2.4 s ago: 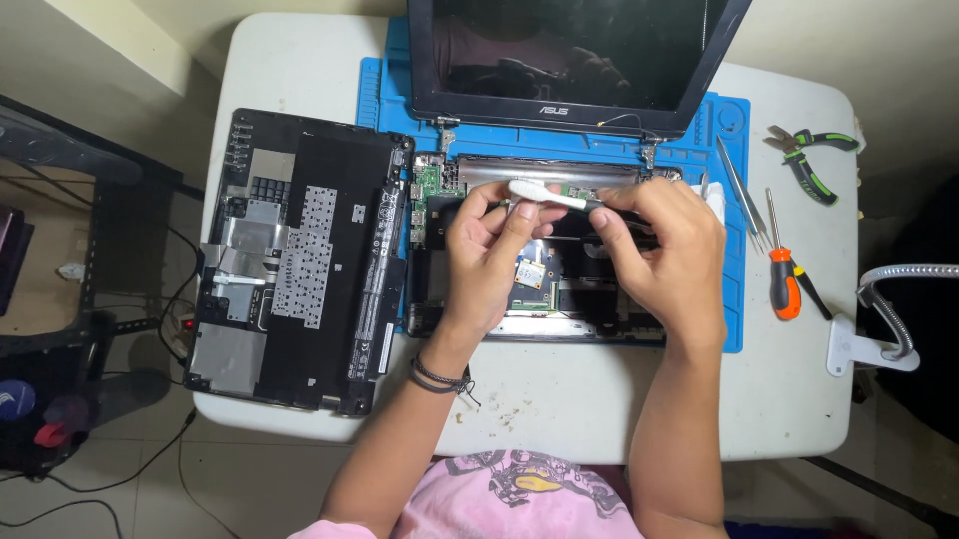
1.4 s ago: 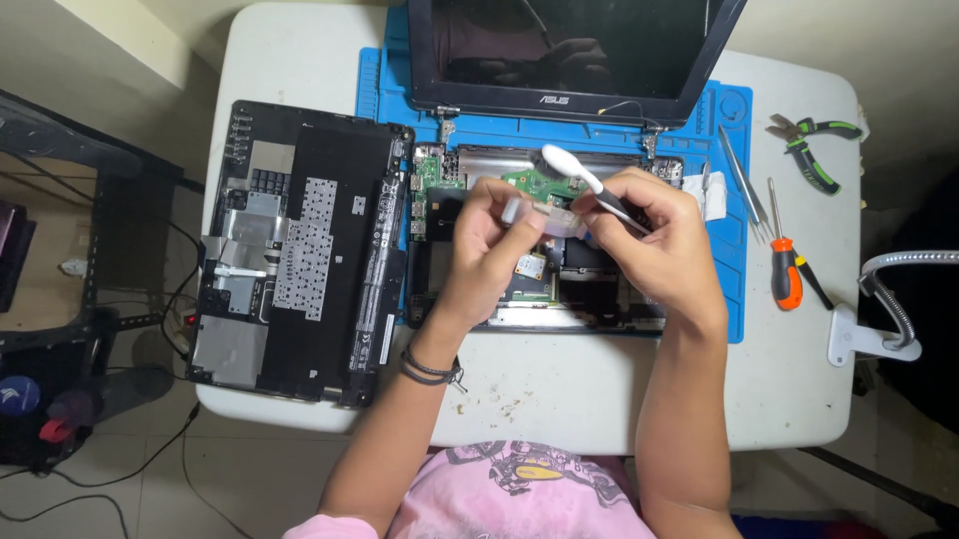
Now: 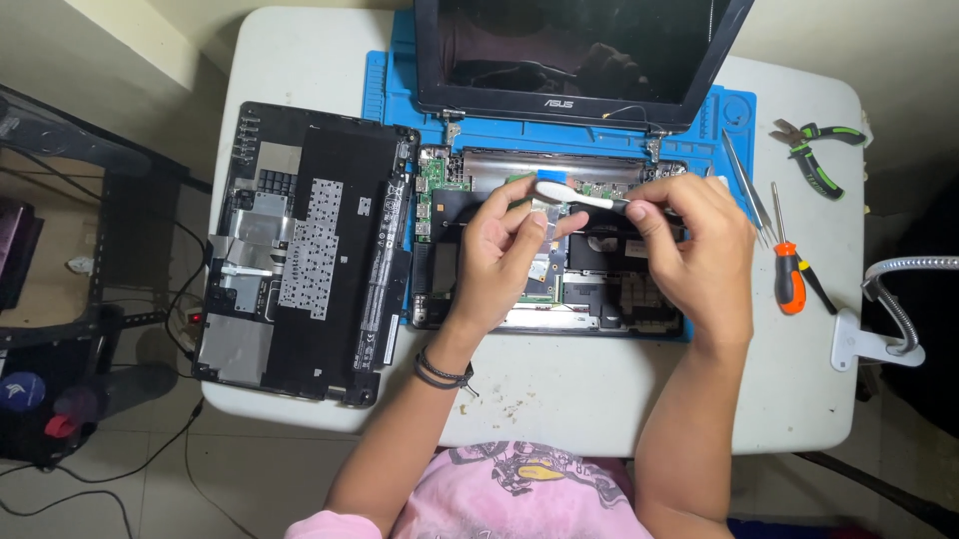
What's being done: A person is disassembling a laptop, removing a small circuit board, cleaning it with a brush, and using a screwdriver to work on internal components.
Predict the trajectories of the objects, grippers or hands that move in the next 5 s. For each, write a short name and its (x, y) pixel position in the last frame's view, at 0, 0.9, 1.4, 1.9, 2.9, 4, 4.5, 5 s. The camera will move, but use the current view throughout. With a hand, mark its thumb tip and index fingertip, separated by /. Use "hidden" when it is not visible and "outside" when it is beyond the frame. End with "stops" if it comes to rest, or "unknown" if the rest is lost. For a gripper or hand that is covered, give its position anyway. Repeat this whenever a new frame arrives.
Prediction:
white and black toothbrush: (625, 207) (643, 201) (623, 207) (655, 198) (612, 217) (645, 216) (632, 218) (594, 245)
silver ribbon cable with blue tabs: (545, 219) (539, 215) (539, 210) (526, 217) (514, 245) (538, 228) (548, 234) (471, 206)
left hand: (536, 219)/(541, 187) (538, 208)/(536, 198) (533, 219)/(535, 183) (512, 214)/(529, 186) (523, 219)/(537, 191) (538, 214)/(547, 193) (555, 219)/(565, 198) (471, 189)/(481, 168)
right hand: (628, 199)/(629, 206) (667, 198)/(657, 210) (633, 196)/(631, 206) (671, 190)/(659, 194) (619, 206)/(610, 209) (655, 203)/(648, 213) (638, 207)/(633, 211) (608, 240)/(610, 241)

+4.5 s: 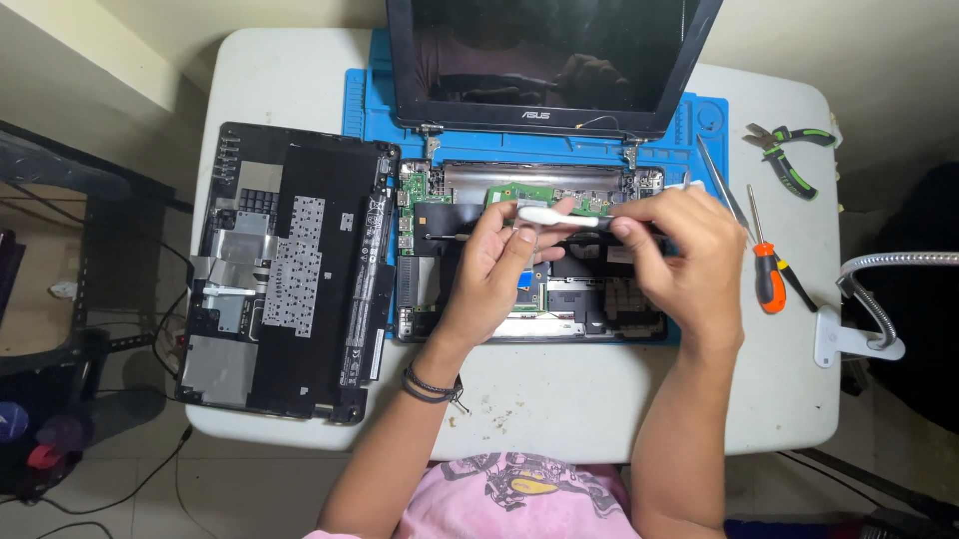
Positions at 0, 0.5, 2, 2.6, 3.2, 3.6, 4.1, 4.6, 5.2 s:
white and black toothbrush: (607, 225) (572, 252) (563, 250) stops
silver ribbon cable with blue tabs: (527, 243) (449, 218) (480, 225) (499, 233) (514, 233) (507, 245) (512, 241) (508, 232) (505, 241)
small green L-shaped circuit board: (545, 196) (545, 196) (561, 205) (584, 182) stops
left hand: (533, 228)/(542, 207) (448, 202)/(457, 181) (508, 229)/(500, 191) (520, 231)/(510, 201) (511, 221)/(524, 224) (496, 217)/(527, 210) (510, 224)/(527, 209) (523, 227)/(513, 214) (532, 231)/(517, 227)
right hand: (612, 213)/(609, 218) (586, 247)/(589, 248) (586, 226)/(597, 199) (603, 220)/(628, 197) (611, 214)/(638, 194) stops

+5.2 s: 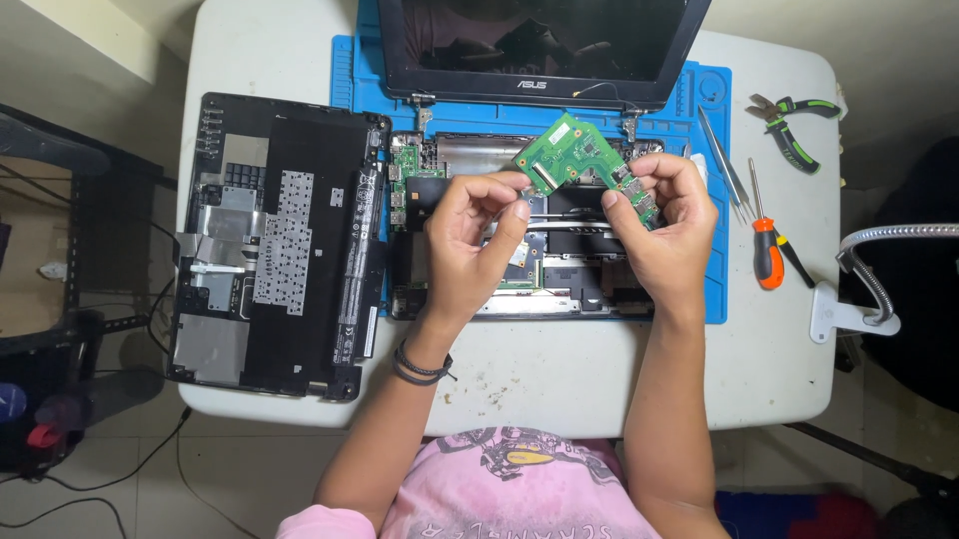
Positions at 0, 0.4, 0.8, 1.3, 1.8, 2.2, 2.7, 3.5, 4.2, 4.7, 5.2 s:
silver ribbon cable with blue tabs: (499, 214) (509, 202) (512, 193) (521, 187) (526, 190) (521, 187) (502, 203) (505, 211) (534, 222) stops
small green L-shaped circuit board: (586, 148) (585, 146) (580, 146) (578, 144) (579, 147) (571, 147) (568, 147) (567, 159) (585, 171) stops
left hand: (527, 203)/(512, 199) (528, 210)/(529, 207) (525, 202)/(534, 195) (536, 205)/(533, 187) (539, 209)/(539, 195) (535, 205)/(532, 190) (530, 200)/(504, 181) (520, 204)/(490, 144) (541, 221)/(531, 178) stops
right hand: (611, 189)/(640, 166) (612, 189)/(639, 168) (606, 190)/(634, 168) (601, 190)/(625, 172) (603, 193)/(624, 172) (598, 195)/(621, 171) (602, 193)/(627, 168) (596, 200)/(623, 171) (560, 203)/(629, 179) (557, 208)/(646, 174) (565, 204)/(636, 179)

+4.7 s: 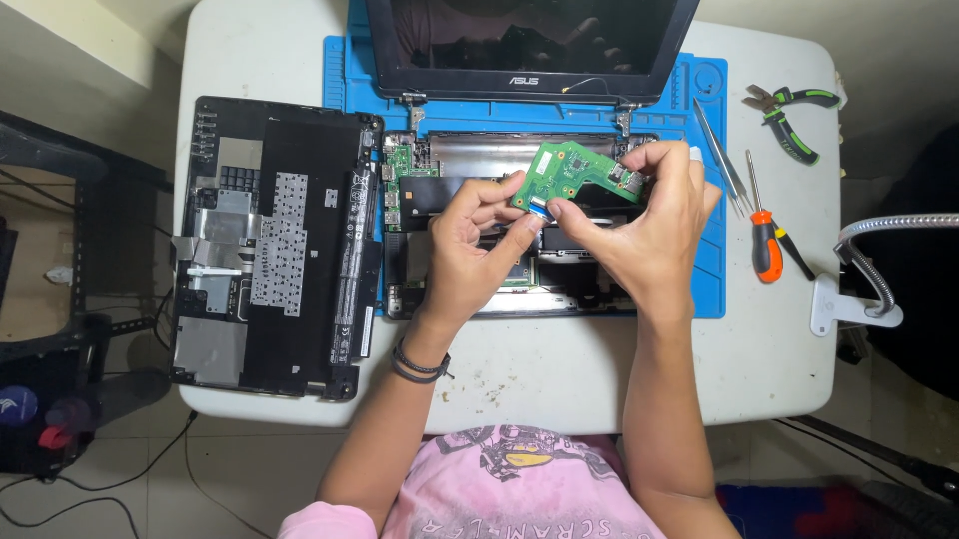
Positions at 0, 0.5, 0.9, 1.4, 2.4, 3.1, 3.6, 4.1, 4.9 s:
silver ribbon cable with blue tabs: (526, 222) (526, 225) (548, 232) (577, 241) (578, 264) (579, 263) (579, 264) (578, 264) (590, 266)
small green L-shaped circuit board: (577, 166) (576, 166) (594, 190) (634, 212) (648, 234) (641, 240) stops
left hand: (538, 223)/(522, 184) (536, 223)/(523, 177) (551, 224)/(559, 220) (622, 256)/(628, 256) (563, 229)/(579, 211) (566, 225)/(581, 211) (563, 226)/(579, 213) (564, 224)/(578, 213) (608, 260)/(612, 224)
right hand: (547, 205)/(636, 169) (555, 201)/(627, 175) (659, 175)/(675, 176) (667, 215)/(653, 199) (663, 251)/(666, 231) (659, 185)/(659, 155) (645, 190)/(656, 157) (653, 187)/(662, 154) (654, 183)/(657, 165)

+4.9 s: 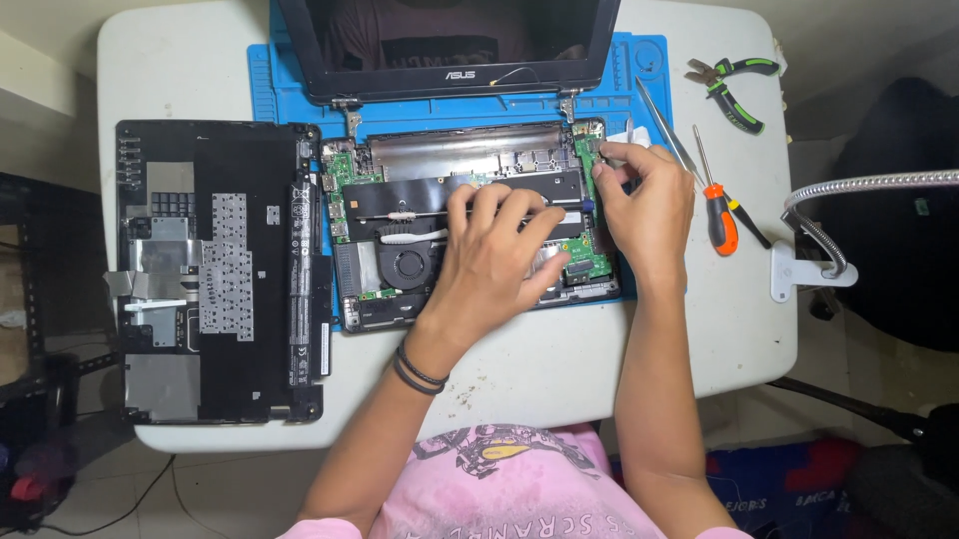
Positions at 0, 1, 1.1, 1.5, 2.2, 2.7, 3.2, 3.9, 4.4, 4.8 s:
silver ribbon cable with blue tabs: (545, 260) hidden hidden hidden hidden hidden hidden hidden hidden (494, 254)
left hand: (560, 254)/(560, 217) (575, 277)/(584, 258) (580, 281)/(587, 256) (580, 280)/(595, 251) (579, 275)/(598, 246) (578, 274)/(598, 240) (580, 278)/(601, 236) (583, 283)/(599, 236) (596, 280)/(602, 240) (596, 276)/(602, 244)
right hand: (602, 169)/(603, 151) (599, 175)/(611, 155) (600, 174)/(612, 158) (602, 173)/(613, 160) (599, 173)/(610, 161) (606, 168)/(609, 162) (608, 168)/(613, 152) (615, 167)/(623, 149) (605, 167)/(610, 151) (605, 166)/(607, 144)

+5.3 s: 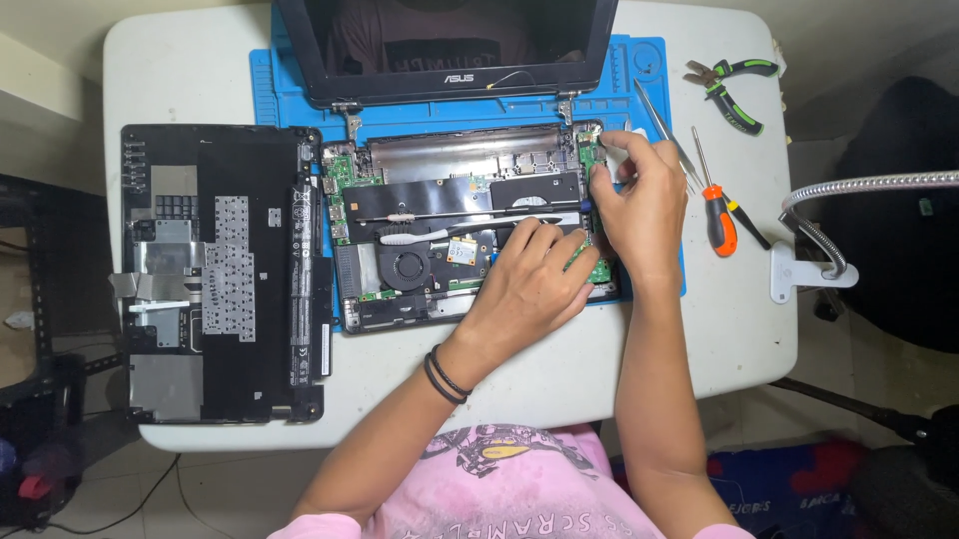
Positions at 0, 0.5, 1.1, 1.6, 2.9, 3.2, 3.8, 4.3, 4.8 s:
left hand: (589, 280)/(594, 250) (588, 284)/(600, 251) (594, 291)/(605, 248) (590, 281)/(609, 242) (574, 291)/(583, 226) (575, 290)/(575, 246) (577, 289)/(582, 248) (577, 285)/(583, 250) (576, 274)/(576, 246)
right hand: (603, 169)/(607, 138) (595, 168)/(588, 144) (620, 169)/(598, 139) (620, 167)/(601, 140) (599, 178)/(603, 144) (600, 177)/(608, 146) (603, 179)/(608, 150) (598, 177)/(599, 143) (591, 172)/(592, 139)

